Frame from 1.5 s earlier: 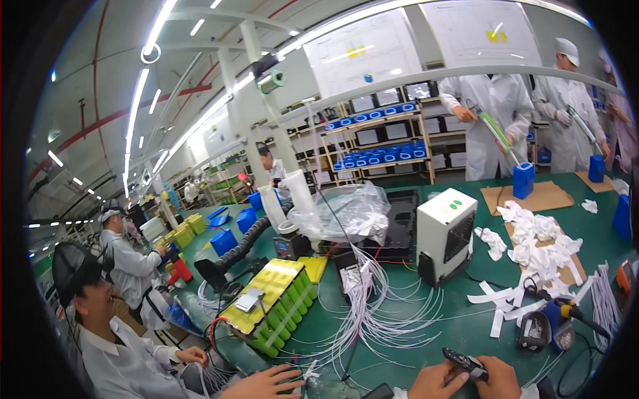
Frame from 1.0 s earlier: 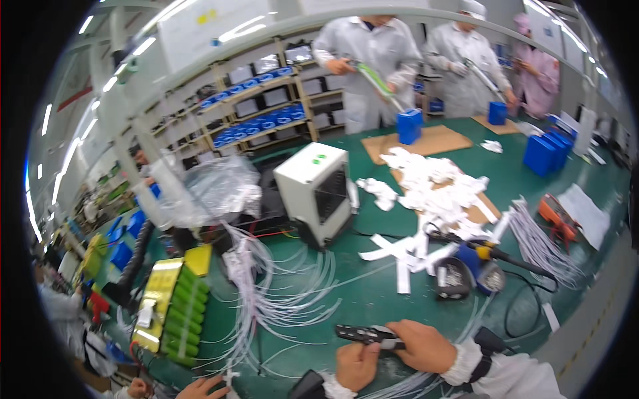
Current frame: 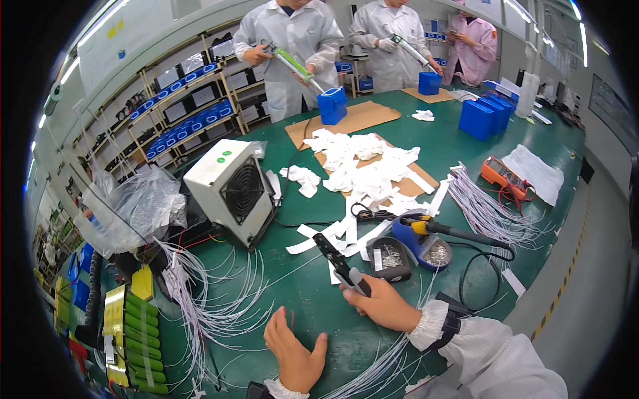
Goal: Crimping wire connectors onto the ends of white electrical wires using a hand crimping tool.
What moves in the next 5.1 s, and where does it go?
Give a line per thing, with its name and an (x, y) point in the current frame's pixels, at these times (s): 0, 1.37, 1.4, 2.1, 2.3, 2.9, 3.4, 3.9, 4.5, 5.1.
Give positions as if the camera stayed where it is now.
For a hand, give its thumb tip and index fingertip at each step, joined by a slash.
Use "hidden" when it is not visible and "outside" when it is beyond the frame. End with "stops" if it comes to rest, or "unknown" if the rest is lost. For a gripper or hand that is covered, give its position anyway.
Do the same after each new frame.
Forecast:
black and grey crimping tool: (349, 273) (343, 308) (341, 313) (323, 328) (323, 329) (322, 329) (323, 329) (326, 334) (330, 313) (386, 256)
white wire harness with one red wire: (374, 375) (362, 368) (360, 368) (349, 372) (346, 373) (346, 370) (346, 369) (358, 370) (351, 368) (351, 361)
left hand: (317, 337)/(289, 314) (326, 325)/(328, 326) (323, 325)/(327, 326) (315, 341)/(314, 334) (314, 343)/(314, 337) (315, 336)/(314, 332) (314, 336)/(313, 331) (328, 341)/(330, 339) (324, 332)/(311, 348) (310, 325)/(279, 310)
right hand: (345, 294)/(343, 289) (350, 318)/(342, 297) (353, 320)/(341, 298) (363, 327)/(339, 298) (358, 325)/(338, 298) (358, 323)/(338, 297) (358, 325)/(339, 299) (353, 340)/(342, 320) (347, 325)/(348, 305) (381, 275)/(382, 271)

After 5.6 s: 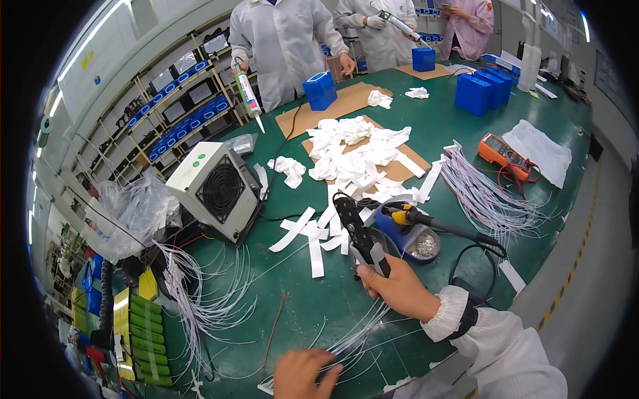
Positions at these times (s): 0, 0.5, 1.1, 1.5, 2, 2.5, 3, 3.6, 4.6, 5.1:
black and grey crimping tool: (364, 241) (414, 205) (416, 204) (414, 207) (411, 209) (405, 212) (380, 232) (352, 284) (339, 295) (340, 295)
white wire harness with one red wire: (344, 349) (344, 348) (326, 361) (322, 364) (319, 369) (323, 364) (344, 346) (338, 348) stops
left hand: (334, 365)/(327, 357) (314, 367)/(313, 361) (277, 388)/(278, 382) (270, 392)/(271, 387) (276, 394)/(275, 389) (307, 365)/(301, 358) (367, 292)/(359, 290) (333, 297)/(335, 293) (322, 311)/(321, 303) (327, 312)/(323, 303)
right hand: (359, 267)/(360, 271) (399, 228)/(391, 239) (404, 223)/(396, 237) (402, 225)/(395, 238) (397, 231)/(392, 241) (390, 240)/(390, 248) (378, 257)/(386, 253) (375, 290)/(361, 262) (374, 291)/(357, 263) (378, 295)/(356, 265)

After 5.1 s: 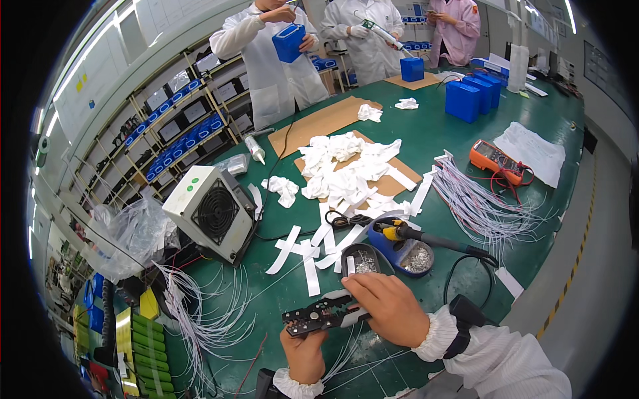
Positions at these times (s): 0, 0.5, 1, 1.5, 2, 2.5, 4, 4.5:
black and grey crimping tool: (335, 311) (335, 314) (337, 314) (335, 321) (362, 265) (354, 293) (337, 313) (338, 315)
white wire harness with one red wire: (337, 363) (337, 364) (339, 362) (346, 359) (350, 355) (345, 361) (336, 364) (338, 366)
left hand: (324, 328)/(319, 319) (322, 328)/(318, 319) (323, 318)/(327, 321) (322, 321)/(327, 337) (341, 320)/(329, 312) (346, 320)/(343, 318) (327, 322)/(326, 318) (329, 322)/(327, 320)
right hand: (373, 310)/(350, 282) (374, 312)/(349, 284) (357, 325)/(357, 305) (344, 333)/(355, 316) (360, 283)/(368, 278) (363, 302)/(361, 279) (370, 311)/(352, 284) (372, 311)/(354, 286)

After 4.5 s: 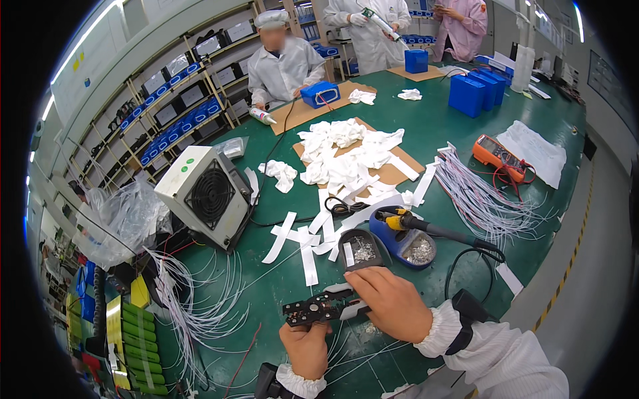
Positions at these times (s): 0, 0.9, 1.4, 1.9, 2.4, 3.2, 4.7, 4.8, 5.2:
black and grey crimping tool: (335, 305) (356, 296) (338, 294) (361, 262) (352, 284) (336, 305) (333, 306) (330, 307) (359, 294)
white wire harness with one red wire: (334, 359) (312, 379) (333, 356) (313, 357) (334, 354) (333, 359) (332, 358) (327, 360) (299, 376)
left hand: (325, 313)/(324, 311) (342, 303)/(343, 294) (320, 304)/(321, 324) (350, 314)/(342, 312) (332, 309)/(334, 311) (323, 315)/(327, 310) (320, 310)/(327, 309) (319, 310)/(325, 310) (347, 307)/(344, 301)
right hand: (370, 303)/(353, 275) (366, 313)/(365, 294) (352, 308)/(358, 290) (361, 278)/(370, 269) (364, 295)/(365, 269) (369, 308)/(351, 276) (367, 311)/(347, 279) (365, 311)/(345, 280) (377, 304)/(371, 290)

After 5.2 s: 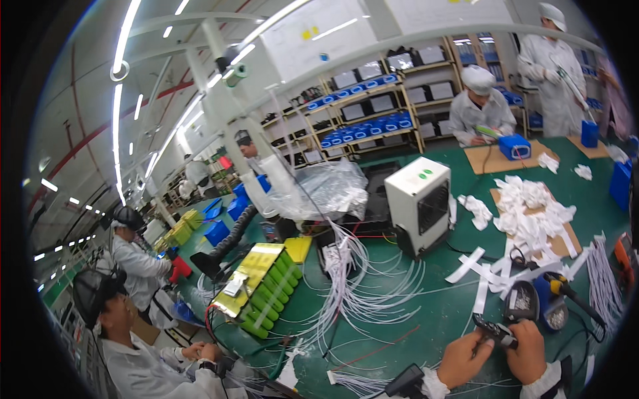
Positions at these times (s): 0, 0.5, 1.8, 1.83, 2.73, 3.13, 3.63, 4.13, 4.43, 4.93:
black and grey crimping tool: (501, 333) (496, 339) (503, 321) (503, 322) (478, 347) stops
white wire harness with one red wire: (419, 379) (424, 375) (431, 369) (430, 369) (443, 379) (447, 377) stops
left hand: (492, 338)/(489, 334) (496, 340)/(492, 335) (468, 359)/(461, 353) (469, 359)/(462, 353) (465, 355)/(469, 348) (462, 354)/(467, 349) stops
right hand: (507, 347)/(511, 333) (494, 357)/(500, 346) (501, 336)/(511, 318) (501, 337)/(511, 318) (496, 358)/(498, 324) stops

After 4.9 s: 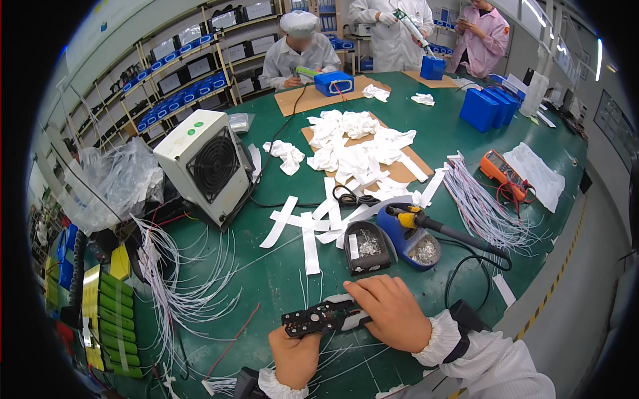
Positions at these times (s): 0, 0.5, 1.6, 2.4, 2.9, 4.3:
black and grey crimping tool: (334, 315) (338, 313) (359, 274) (336, 312) stops
white wire harness with one red wire: (319, 359) (321, 359) (292, 359) (318, 362) (319, 363) (323, 364)
left hand: (321, 326)/(325, 319) (338, 328)/(334, 327) (343, 337)/(335, 323) (323, 327)/(325, 322) stops
right hand: (370, 319)/(351, 286) (364, 322)/(357, 299) (361, 290)/(370, 277) (367, 317)/(352, 284) (370, 317)/(351, 285) (371, 320)/(355, 296)

